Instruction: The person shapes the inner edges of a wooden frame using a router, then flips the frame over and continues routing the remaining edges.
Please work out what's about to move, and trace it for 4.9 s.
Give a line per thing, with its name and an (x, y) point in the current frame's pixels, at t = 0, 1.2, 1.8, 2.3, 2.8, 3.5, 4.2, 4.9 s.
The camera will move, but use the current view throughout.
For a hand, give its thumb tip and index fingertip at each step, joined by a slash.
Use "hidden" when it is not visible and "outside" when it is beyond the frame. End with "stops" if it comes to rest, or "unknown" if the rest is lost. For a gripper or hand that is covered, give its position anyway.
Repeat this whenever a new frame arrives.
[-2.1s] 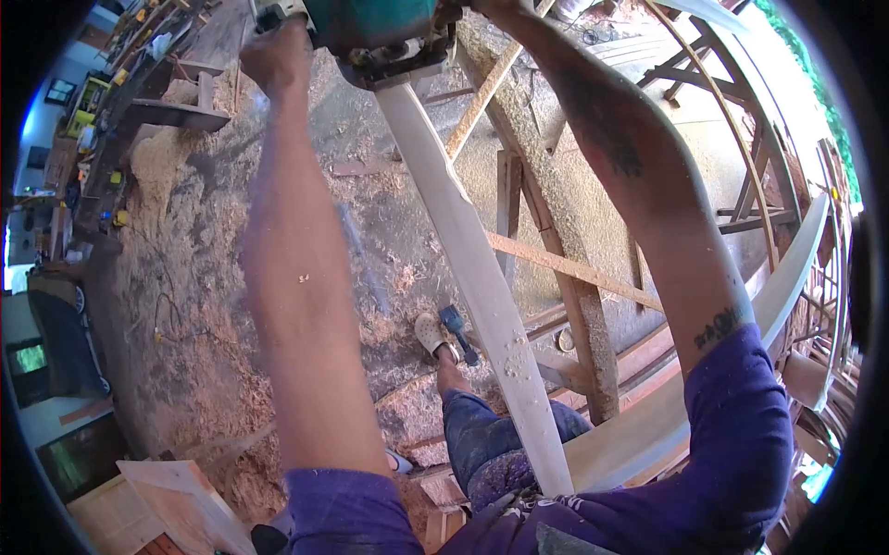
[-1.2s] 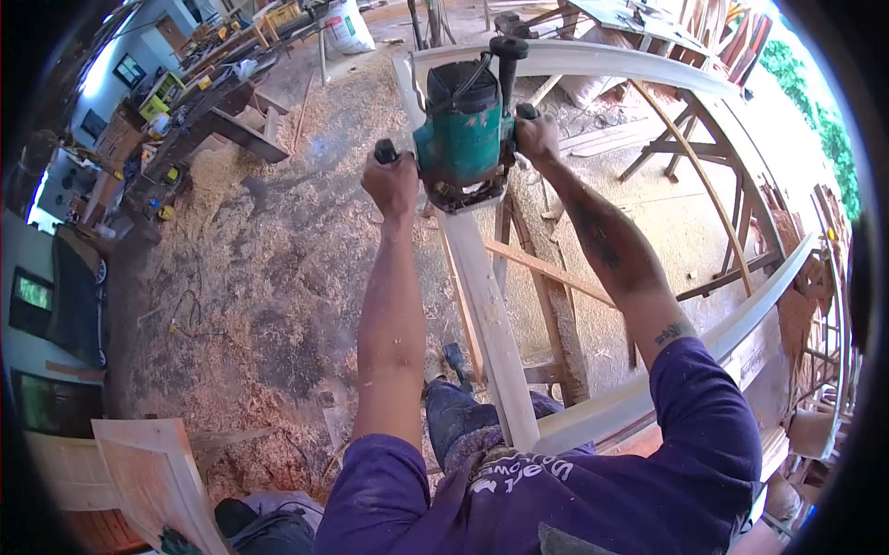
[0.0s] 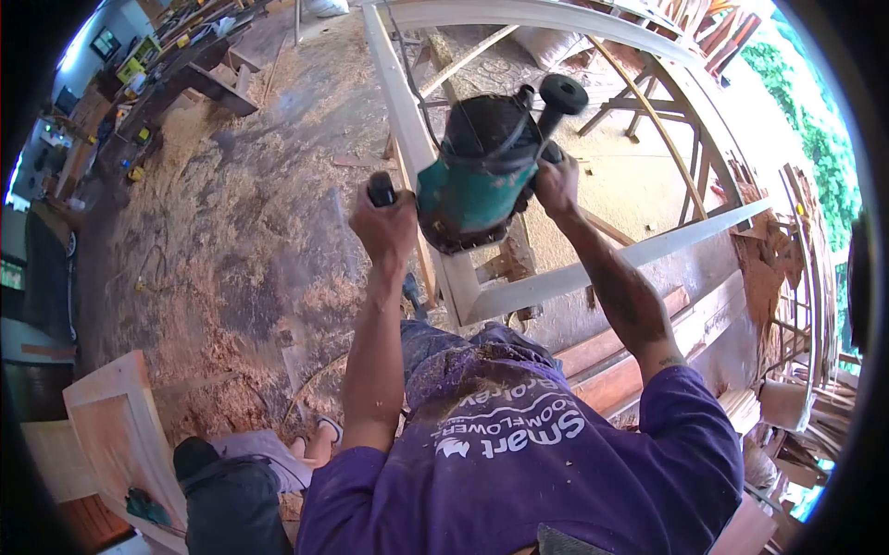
teal and black electric router: (476, 178) (441, 133) (423, 95) (416, 84) (408, 78) (401, 66) (399, 54) (390, 34)
left hand: (397, 191)/(385, 186) (376, 143)/(369, 145) (367, 106)/(361, 106) (363, 85)/(357, 87) (362, 64)/(358, 69) (357, 45)/(352, 50) (352, 34)/(346, 42) (348, 18)/(340, 24)
right hand: (532, 162)/(536, 164) (500, 129)/(499, 123) (485, 94)/(486, 95) (476, 76)/(475, 78) (467, 57)/(468, 59) (453, 36)/(453, 33) (447, 26)/(448, 25) (438, 13)/(438, 14)

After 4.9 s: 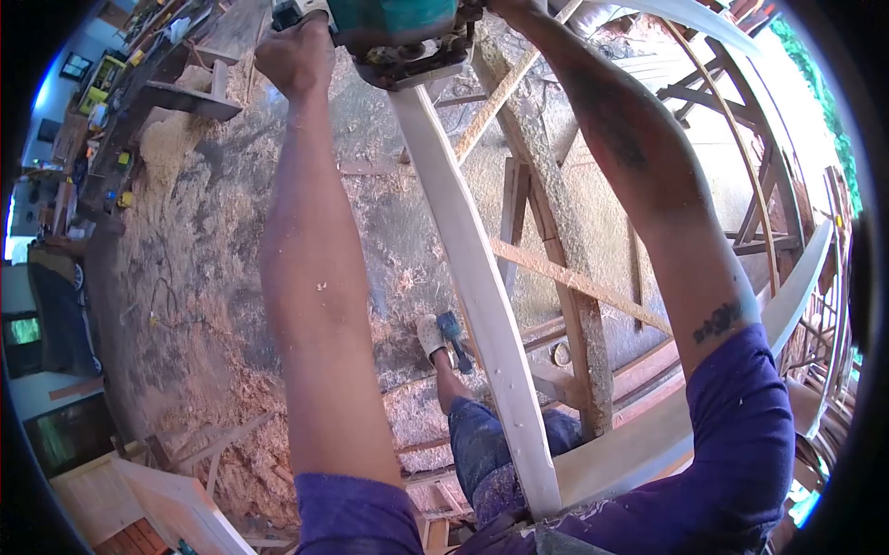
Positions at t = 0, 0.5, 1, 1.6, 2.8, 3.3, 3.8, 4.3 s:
teal and black electric router: (403, 28) (427, 29) (500, 165) (586, 441) (599, 457) (593, 448) (586, 425) (568, 397)
left hand: (314, 12)/(303, 25) (326, 66)/(314, 77) (384, 243)/(364, 237) (473, 486)/(459, 483) (479, 506)/(463, 500) (467, 490)/(453, 487) (456, 479)/(441, 474) (456, 458)/(425, 449)
right hand: outside (501, 12)/(501, 10) (579, 139)/(574, 134) (659, 395)/(652, 383) (658, 399)/(652, 381) (666, 398)/(660, 383) (662, 373)/(658, 363) (654, 349)/(653, 345)

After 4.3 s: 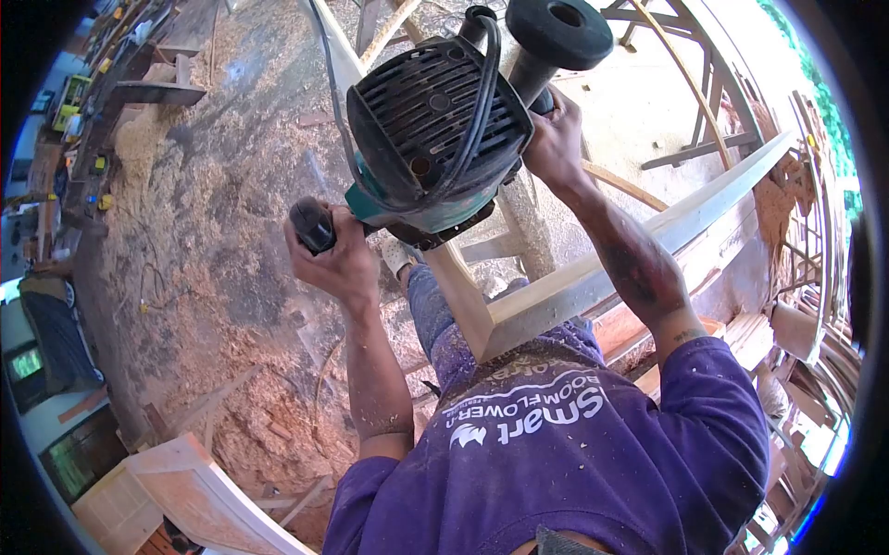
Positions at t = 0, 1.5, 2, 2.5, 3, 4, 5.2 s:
teal and black electric router: (431, 139) (383, 97) (373, 80) (355, 65) (346, 50) (337, 25) (323, 3)
left hand: (343, 201)/(323, 208) (309, 152)/(299, 153) (305, 139)/(293, 140) (292, 121)/(286, 123) (286, 99)/(282, 105) (276, 65)/(274, 72) (263, 37)/(263, 42)
right hand: (513, 106)/(513, 106) (470, 61)/(475, 58) (462, 47)/(467, 45) (449, 33)/(449, 22) (431, 24)/(435, 26) outside outside

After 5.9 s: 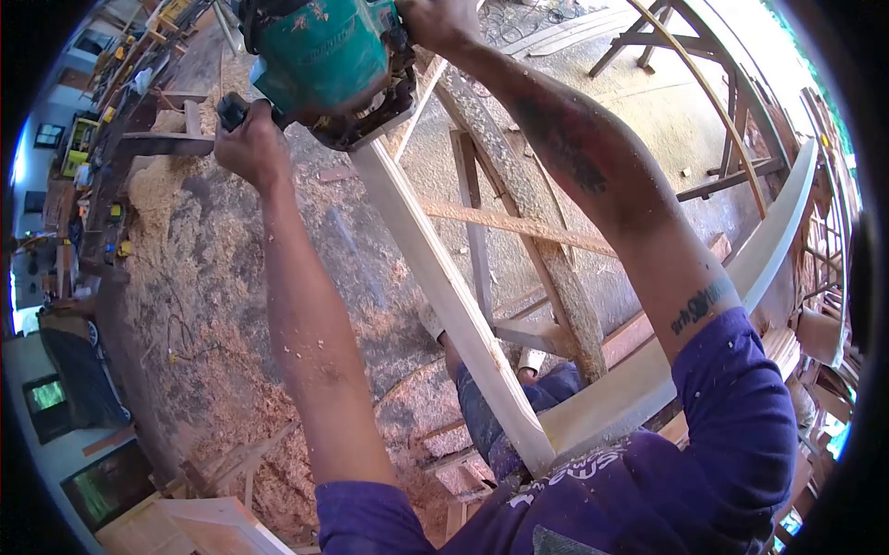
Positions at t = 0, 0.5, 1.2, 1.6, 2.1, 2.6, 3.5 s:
teal and black electric router: (325, 58) (311, 36) (412, 172) (505, 331) (567, 424) (523, 381) (474, 255)
left hand: (256, 96)/(256, 105) (249, 60)/(248, 71) (325, 239)/(315, 236) (407, 382)/(395, 374) (466, 457)/(456, 457) (415, 404)/(401, 401) (374, 314)/(366, 317)
right hand: (401, 11)/(407, 12) outside (498, 118)/(498, 116) (594, 272)/(596, 265) (616, 368)/(622, 349) (598, 303)/(604, 271) (564, 206)/(566, 197)

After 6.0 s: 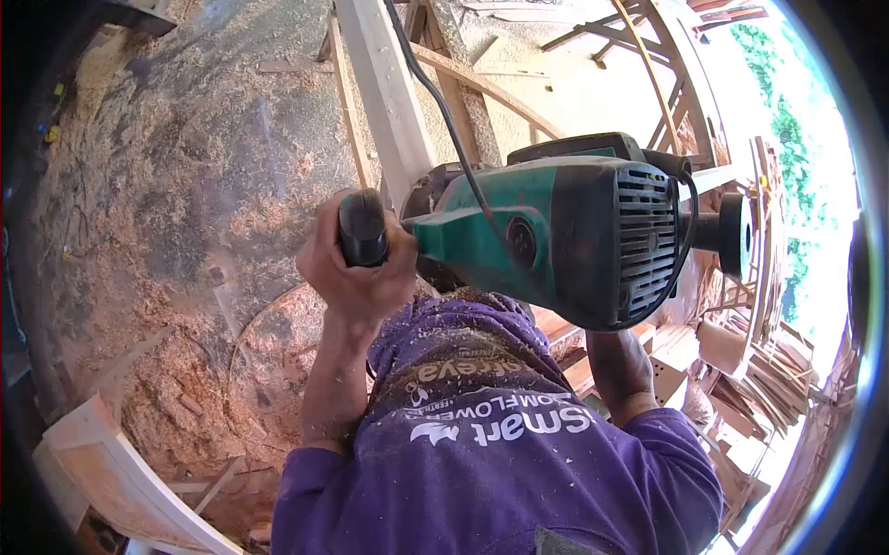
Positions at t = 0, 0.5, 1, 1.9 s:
teal and black electric router: (549, 239) (542, 205) (512, 101) (518, 161)
left hand: (389, 220)/(371, 196) (384, 195)/(360, 178) (352, 110)/(331, 100) (379, 194)/(362, 187)

